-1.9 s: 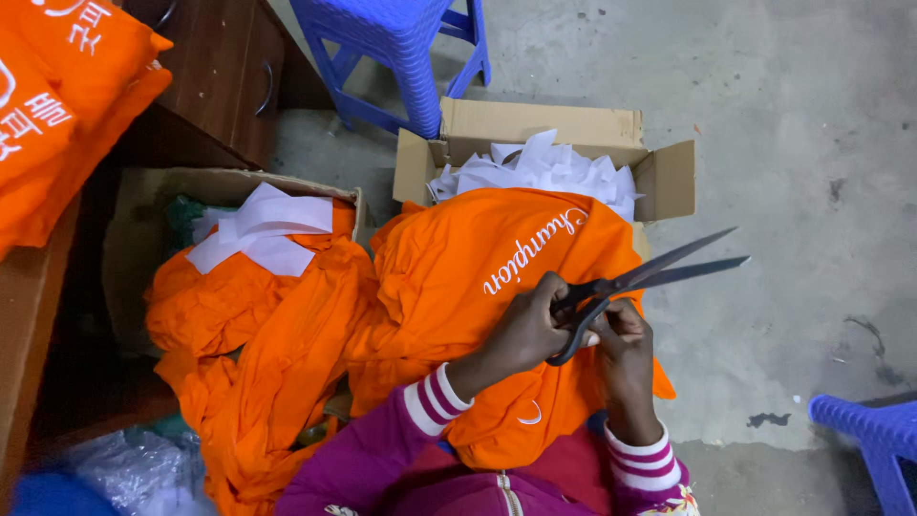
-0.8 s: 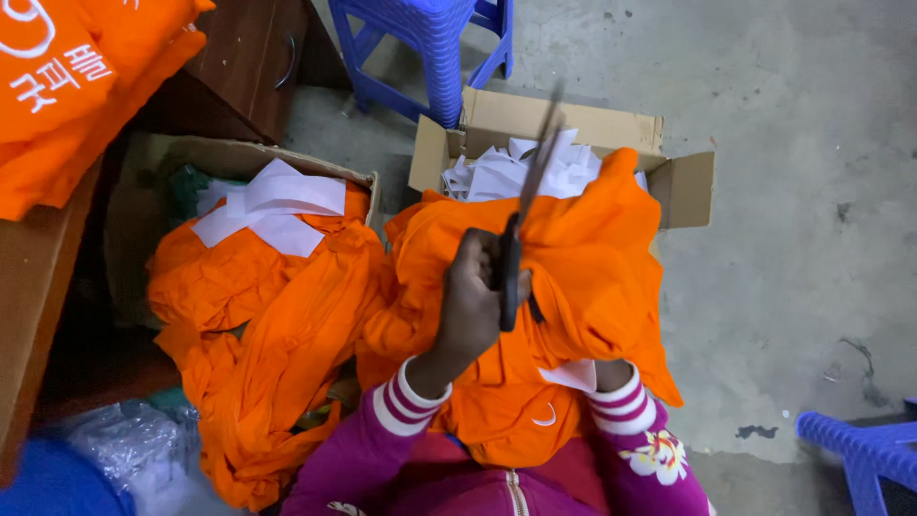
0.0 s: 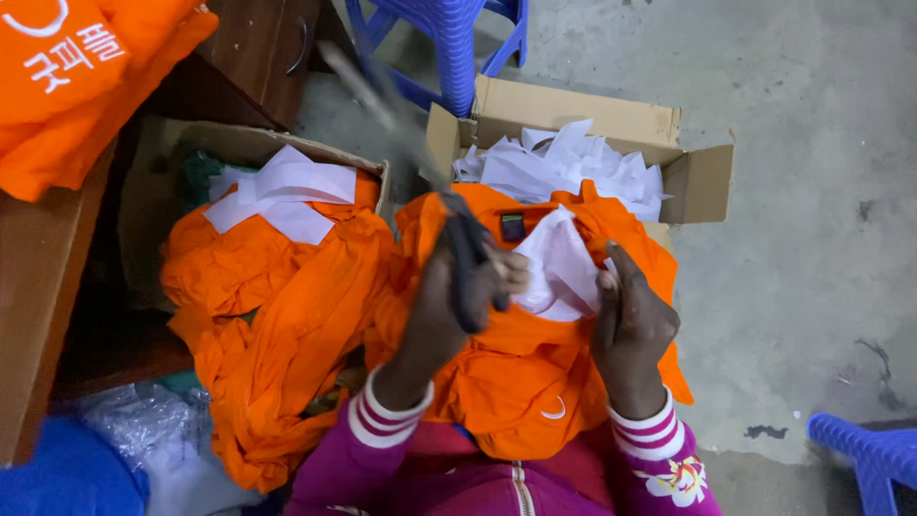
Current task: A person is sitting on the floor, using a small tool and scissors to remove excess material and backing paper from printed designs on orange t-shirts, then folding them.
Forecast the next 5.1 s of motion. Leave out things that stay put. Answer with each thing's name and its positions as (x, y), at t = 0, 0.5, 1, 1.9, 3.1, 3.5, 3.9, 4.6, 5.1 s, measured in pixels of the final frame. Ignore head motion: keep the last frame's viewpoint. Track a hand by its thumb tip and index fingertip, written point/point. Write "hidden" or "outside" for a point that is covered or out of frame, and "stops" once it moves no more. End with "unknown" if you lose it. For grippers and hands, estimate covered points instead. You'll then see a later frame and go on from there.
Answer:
black-handled scissors: (447, 201) (512, 224) (380, 236) (317, 224) (426, 78) (477, 89) (454, 421) (478, 379) (480, 308)
orange Champion t-shirt: (523, 272) (484, 253) (518, 266) (503, 263) (503, 281) (505, 273) (488, 268) (478, 281) (475, 268)
wide white backing paper strip: (556, 265) (636, 294) (499, 364) (485, 348) (549, 243) (552, 246) (550, 234) (554, 256) (539, 242)
left hand: (505, 272)/(487, 249) (531, 273)/(515, 250) (422, 290)/(389, 276) (373, 266)/(334, 251) (488, 137)/(450, 114) (482, 151)/(456, 148) (436, 497)/(427, 490) (476, 457)/(465, 461) (478, 378)/(474, 375)
right hand: (616, 285)/(616, 258) (759, 266)/(738, 266) (615, 381)/(606, 383) (625, 287)/(618, 281) (555, 368)/(559, 335) (517, 376)/(514, 344) (516, 354)/(525, 319) (505, 361)/(503, 354) (510, 359)/(486, 383)

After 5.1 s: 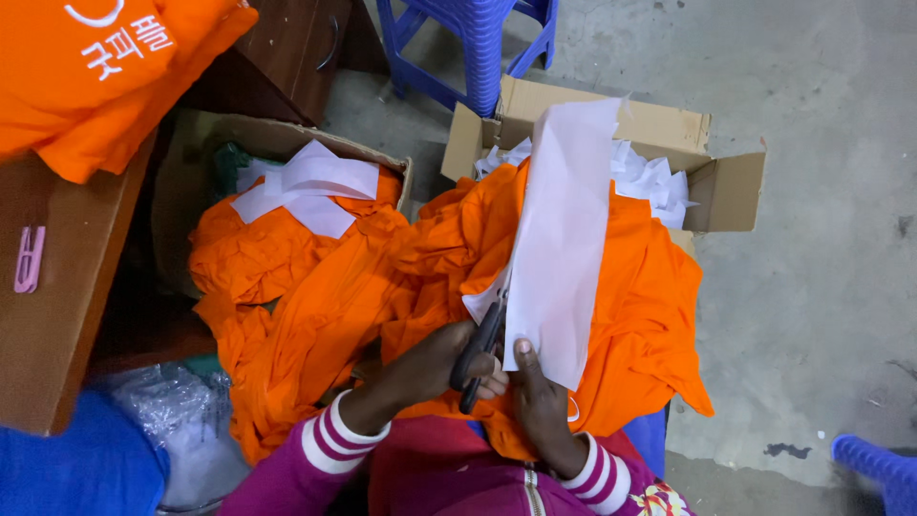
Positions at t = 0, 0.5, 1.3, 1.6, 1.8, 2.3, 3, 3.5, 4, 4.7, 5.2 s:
black-handled scissors: (500, 304) (498, 283) (495, 197) (452, 148) (466, 154) (351, 156) (509, 75) (428, 205) (423, 260) (489, 347) (485, 371)
orange Champion t-shirt: (494, 265) (490, 266) (503, 275) (494, 273) (491, 262) (484, 252) (501, 255) (528, 258) (521, 263) (511, 265) (507, 270)
wide white backing paper strip: (562, 241) (547, 243) (538, 253) (532, 246) (534, 249) (413, 182) (318, 167) stops
left hand: (496, 374)/(492, 370) (500, 355)/(482, 351) (503, 252)/(514, 256) (482, 198)/(478, 208) (486, 216)/(480, 198) (390, 177)/(373, 175) (521, 135)/(495, 127) (469, 265)/(436, 209) (459, 324)/(431, 311) (470, 410)/(449, 392) (461, 434)/(450, 417)
right hand: (526, 357)/(501, 381) (518, 352)/(506, 331) (516, 357)/(505, 339) (517, 353)/(513, 333) (518, 352)/(506, 325) (481, 354)/(500, 334) (508, 355)/(491, 335) (739, 270)/(718, 275) (692, 298)/(685, 270) (588, 302)/(577, 323) (567, 330)/(555, 337)

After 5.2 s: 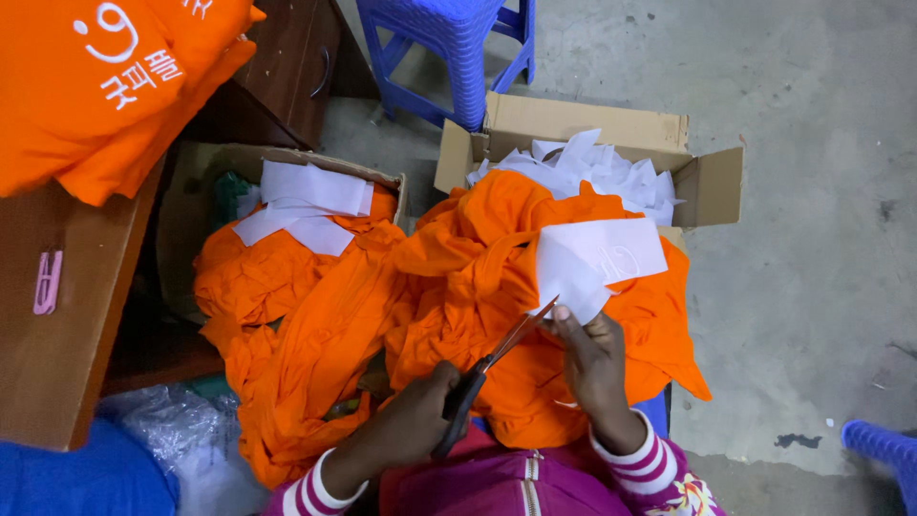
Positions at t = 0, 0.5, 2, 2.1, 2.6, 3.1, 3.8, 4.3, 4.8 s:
black-handled scissors: (487, 364) (469, 360) (485, 371) (490, 371) (503, 375) (523, 372) (524, 361) (529, 367) (512, 358)
L-shaped white backing paper strip: hidden hidden (565, 326) (563, 334) (584, 315) (589, 328) (587, 317) (574, 351) (556, 354)
left hand: (468, 425)/(457, 410) (432, 410)/(424, 385) (455, 425)/(443, 409) (454, 425)/(441, 406) (478, 427)/(459, 418) (493, 428)/(490, 401) (509, 402)/(494, 355) (489, 412)/(497, 358) (489, 387)/(474, 349)
right hand: (562, 317)/(552, 325) (540, 349)/(545, 320) (542, 399)/(555, 394) (566, 385)/(571, 340) (547, 376)/(568, 401) (538, 405)/(538, 413) (594, 357)/(599, 363) (569, 387)/(575, 394) (599, 394)/(602, 359)

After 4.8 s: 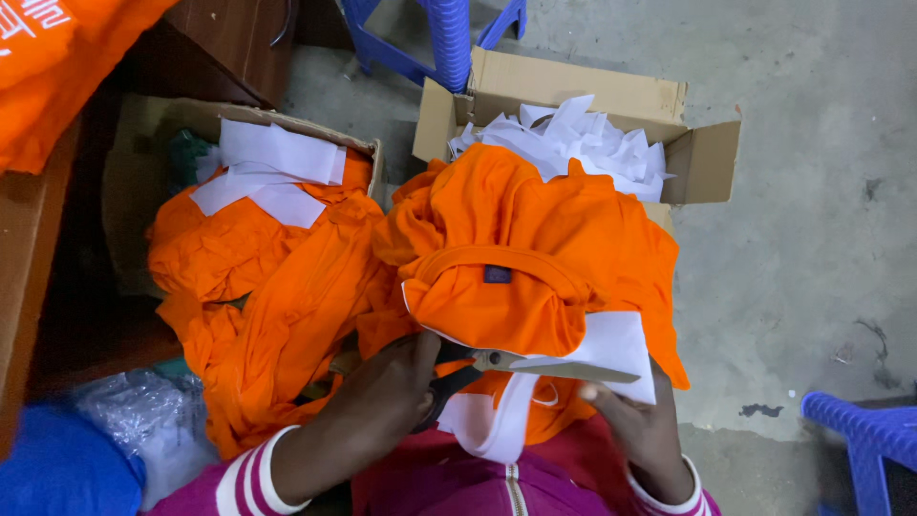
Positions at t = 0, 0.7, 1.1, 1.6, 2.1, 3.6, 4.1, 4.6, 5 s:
black-handled scissors: (490, 360) (484, 372) (534, 276) (248, 230) (149, 335) (549, 281) (478, 241) (486, 240) (406, 170)
orange Champion t-shirt: (487, 258) (470, 257) (472, 247) (350, 231) (251, 340) (246, 350) stops
orange Champion t-shirt: (552, 401) (552, 401) (552, 401) (552, 401) (552, 401) (586, 290) (565, 298) (515, 245) (528, 270)
L-shaped white backing paper strip: (537, 380) (506, 379) (484, 373) (486, 353) (554, 176) (539, 90) stops
left hand: (464, 392)/(449, 349) (465, 426)/(434, 423) (510, 330)/(484, 284) (249, 274)/(223, 284) (166, 393)/(123, 405) (558, 371)/(531, 345) (507, 324)/(483, 306) (515, 290)/(499, 283) (439, 222)/(412, 211)
right hand: (581, 399)/(585, 360) (506, 385)/(504, 373) (516, 366)/(538, 333) (543, 351)/(534, 323) (614, 168)/(615, 183) (641, 272)/(649, 241) (605, 231)/(639, 215) (524, 229)/(514, 234) (602, 307)/(581, 286)

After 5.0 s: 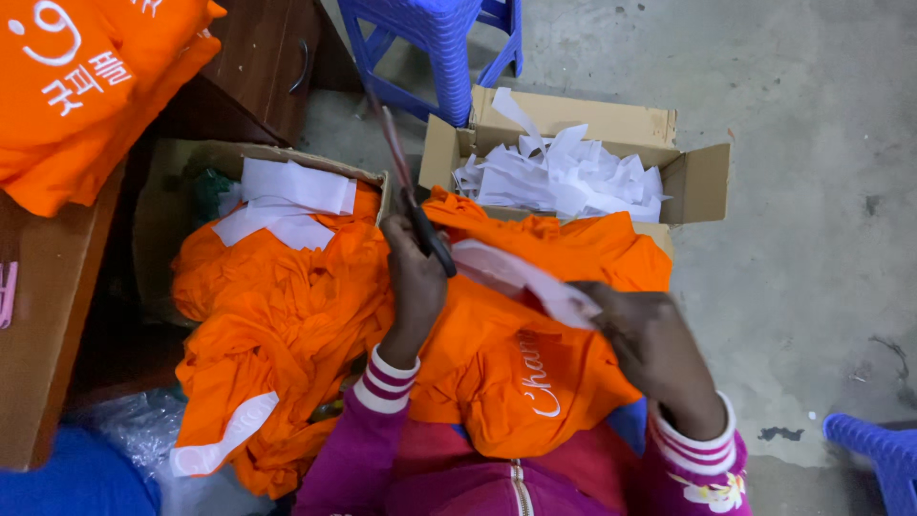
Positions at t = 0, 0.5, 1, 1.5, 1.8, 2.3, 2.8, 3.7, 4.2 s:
black-handled scissors: (410, 198) (407, 209) (491, 251) (443, 198) (447, 157) (448, 134) (449, 178) (470, 336) (456, 419)
orange Champion t-shirt: (516, 280) (506, 291) (452, 261) (485, 268) (499, 255) (519, 255) (509, 268) (464, 258) (456, 267)
wide white backing paper strip: (523, 280) (530, 238) (615, 287) (556, 261) (556, 243) (559, 231) (566, 272) (539, 267) (542, 263)
left hand: (440, 244)/(416, 235) (460, 252)/(440, 238) (466, 283)/(461, 261) (460, 262)/(444, 235) (473, 215)/(443, 187) (472, 182)/(442, 168) (460, 227)/(462, 229) (474, 395)/(467, 391) (436, 500)/(443, 482)
right hand: (591, 316)/(571, 297) (597, 225)/(590, 224) (701, 227)/(698, 247) (665, 268)/(659, 231) (630, 334)/(602, 289) (638, 303)/(630, 307) (614, 350)/(596, 334) (549, 327)/(530, 342) (560, 316)/(541, 302)

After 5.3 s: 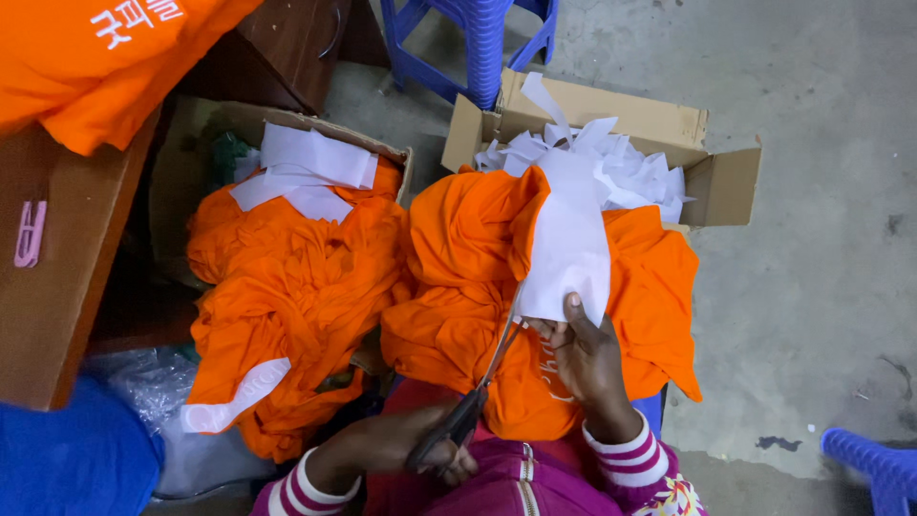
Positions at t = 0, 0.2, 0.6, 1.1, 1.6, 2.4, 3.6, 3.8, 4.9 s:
black-handled scissors: (484, 384) (494, 373) (507, 347) (508, 318) (505, 291) (478, 211) (301, 162) (309, 174) (419, 245)
orange Champion t-shirt: (490, 238) (487, 239) (490, 237) (491, 239) (489, 240) (515, 250) (491, 247) (493, 247) (485, 235)
wide white backing paper strip: (570, 241) (564, 241) (567, 246) (561, 246) (549, 241) (519, 240) (336, 151) (317, 141) (335, 144)
left hand: (456, 470)/(475, 479) (479, 449)/(481, 442) (501, 430)/(488, 430) (498, 399)/(495, 395) (503, 365)/(513, 356) (474, 267)/(486, 280) (338, 174)/(332, 174) (339, 180)/(340, 184) (477, 285)/(462, 270)
right hand: (575, 303)/(560, 278) (560, 322)/(549, 294) (556, 339)/(545, 319) (547, 344)/(552, 378) (534, 357)/(528, 363) (522, 363)/(531, 385) (521, 329)/(531, 329) (512, 331)/(527, 342) (609, 207)/(618, 182)

